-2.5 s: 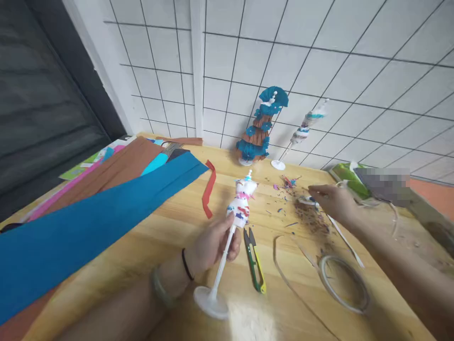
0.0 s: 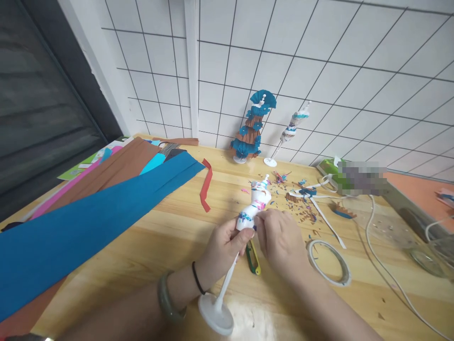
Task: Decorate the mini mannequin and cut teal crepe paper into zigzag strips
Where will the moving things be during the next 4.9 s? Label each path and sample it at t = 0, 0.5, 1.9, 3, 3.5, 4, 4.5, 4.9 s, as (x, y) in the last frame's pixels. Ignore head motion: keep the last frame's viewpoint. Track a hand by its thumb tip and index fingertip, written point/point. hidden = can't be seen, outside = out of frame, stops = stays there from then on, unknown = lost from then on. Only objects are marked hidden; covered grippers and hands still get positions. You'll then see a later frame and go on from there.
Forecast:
white mini mannequin on a stand: (246, 221) (239, 210) (245, 208) (224, 193) (226, 194) (226, 194) (232, 199) (237, 202)
small reddish paper scrap: hidden (256, 211) (255, 214) (262, 221) (293, 174) (279, 179) hidden hidden
left hand: (251, 228)/(248, 238) (236, 210)/(241, 234) (238, 210)/(240, 212) (220, 193)/(223, 209) (223, 197)/(226, 213) (223, 197)/(226, 212) (231, 202)/(232, 215) (238, 210)/(241, 216)
right hand: (256, 220)/(255, 226) (265, 210)/(256, 217) (257, 223)/(250, 223) (276, 234)/(268, 236) (294, 173)/(294, 176) (279, 184)/(278, 180) (260, 204)/(258, 203) (247, 200)/(246, 202)

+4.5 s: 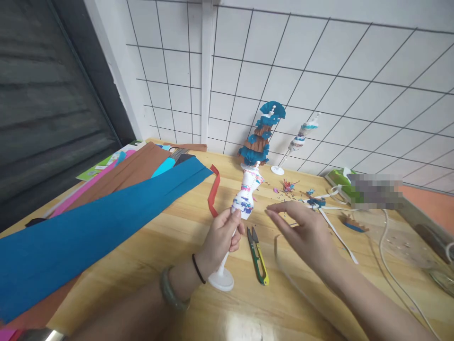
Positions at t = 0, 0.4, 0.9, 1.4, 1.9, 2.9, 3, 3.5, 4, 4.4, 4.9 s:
white mini mannequin on a stand: (243, 206) (247, 209) (233, 195) (245, 205) (239, 197) (255, 217) (251, 208) (254, 213) (258, 219) (259, 218) (264, 229)
left hand: (241, 209)/(242, 222) (249, 217)/(251, 223) (239, 207)/(241, 205) (245, 212)/(249, 215) (242, 210)/(246, 204) (252, 227)/(255, 204) (248, 222)/(250, 199) (244, 225)/(252, 207) (245, 227)/(253, 210) (244, 227)/(255, 212) (243, 232)/(264, 225)
right hand: (271, 212)/(268, 211) (258, 207)/(257, 209) (254, 231)/(252, 241) (260, 212)/(256, 208) (263, 222)/(262, 231) (296, 205)/(291, 206) (299, 208)/(294, 212) (311, 206)/(301, 199) (310, 221)/(303, 219) (321, 219)/(311, 216) (303, 210)/(306, 223)

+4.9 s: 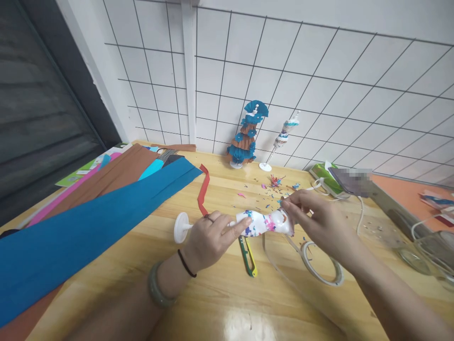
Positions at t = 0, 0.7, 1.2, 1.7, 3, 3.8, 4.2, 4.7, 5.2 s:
white mini mannequin on a stand: (250, 224) (232, 200) (231, 201) (233, 200) (232, 197) (235, 202) (233, 202) (231, 208) (244, 222)
left hand: (230, 228)/(249, 219) (224, 212)/(228, 196) (224, 212)/(226, 196) (225, 213)/(227, 195) (225, 208)/(219, 188) (232, 209)/(236, 211) (232, 209)/(234, 215) (228, 214)/(226, 243) (241, 226)/(247, 250)
right hand: (284, 202)/(287, 215) (282, 184)/(283, 181) (279, 187)/(279, 185) (283, 191)/(281, 188) (274, 230)/(271, 224) (254, 229)/(253, 222) (247, 236)/(249, 253) (248, 237)/(239, 231) (248, 234)/(242, 237)

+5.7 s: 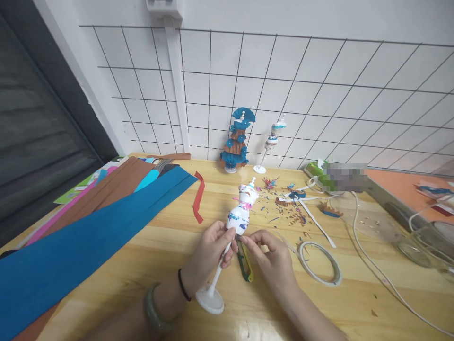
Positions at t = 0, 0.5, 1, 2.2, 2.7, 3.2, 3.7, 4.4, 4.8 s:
white mini mannequin on a stand: (238, 221) (241, 224) (237, 221) (223, 207) (219, 204) (221, 211) (222, 206) (230, 219) (231, 218)
green and yellow thread snips: (244, 261) (244, 261) (244, 261) (244, 261) (244, 261) (244, 261) (240, 242) (250, 218) (251, 221)
left hand: (236, 227)/(232, 235) (239, 233)/(236, 239) (236, 229)/(233, 237) (220, 213)/(220, 225) (213, 213)/(217, 223) (216, 219)/(231, 217) (219, 212)/(222, 228) (233, 223)/(235, 232) (235, 225)/(238, 224)
right hand: (244, 238)/(247, 246) (252, 236)/(249, 236) (255, 239)/(252, 248) (272, 201)/(269, 207) (268, 191)/(269, 185) (249, 241)/(252, 245) (249, 246)/(241, 243) (249, 228)/(251, 211) (252, 230)/(252, 214)

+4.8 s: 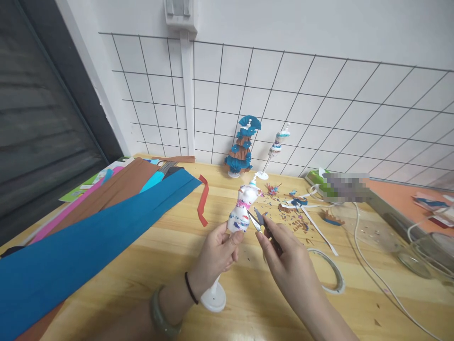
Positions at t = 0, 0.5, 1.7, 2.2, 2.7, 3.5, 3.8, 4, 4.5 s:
white mini mannequin on a stand: (238, 222) (235, 222) (230, 219) (227, 217) (231, 217) (241, 225) (243, 230) (241, 225) (245, 228)
green and yellow thread snips: (261, 224) (257, 224) (251, 224) (253, 249) (256, 275) stops
left hand: (243, 229)/(244, 228) (241, 228)/(241, 234) (238, 227)/(237, 233) (229, 222)/(230, 238) (234, 221)/(236, 230) (249, 236)/(248, 228) (244, 233)/(249, 242) (246, 234)/(248, 232) (251, 239)/(251, 227)
right hand: (259, 233)/(258, 218) (253, 230)/(253, 216) (244, 225)/(246, 210) unknown

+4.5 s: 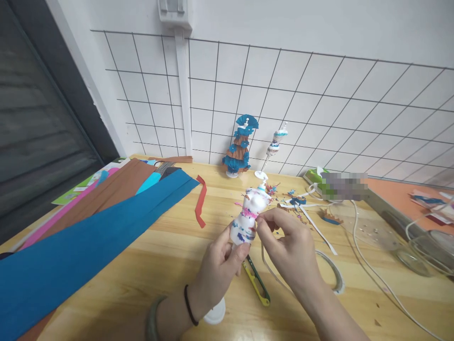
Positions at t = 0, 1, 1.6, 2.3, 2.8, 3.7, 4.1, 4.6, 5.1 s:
white mini mannequin on a stand: (243, 230) (240, 228) (245, 233) (246, 231) (242, 231) (231, 222) (231, 220) (240, 225) (251, 240)
left hand: (249, 242)/(249, 229) (247, 241)/(242, 226) (241, 237)/(248, 226) (246, 242)/(245, 224) (237, 233)/(242, 252) (224, 218)/(233, 259) (224, 217)/(231, 258) (240, 232)/(231, 212) (230, 235)/(244, 221)
right hand: (261, 220)/(260, 231) (258, 222)/(255, 218) (261, 217)/(259, 222) (262, 223)/(259, 225) (260, 226)/(256, 229) (279, 195)/(280, 191) (268, 200)/(269, 195) (272, 232)/(272, 240) (240, 258)/(236, 262)

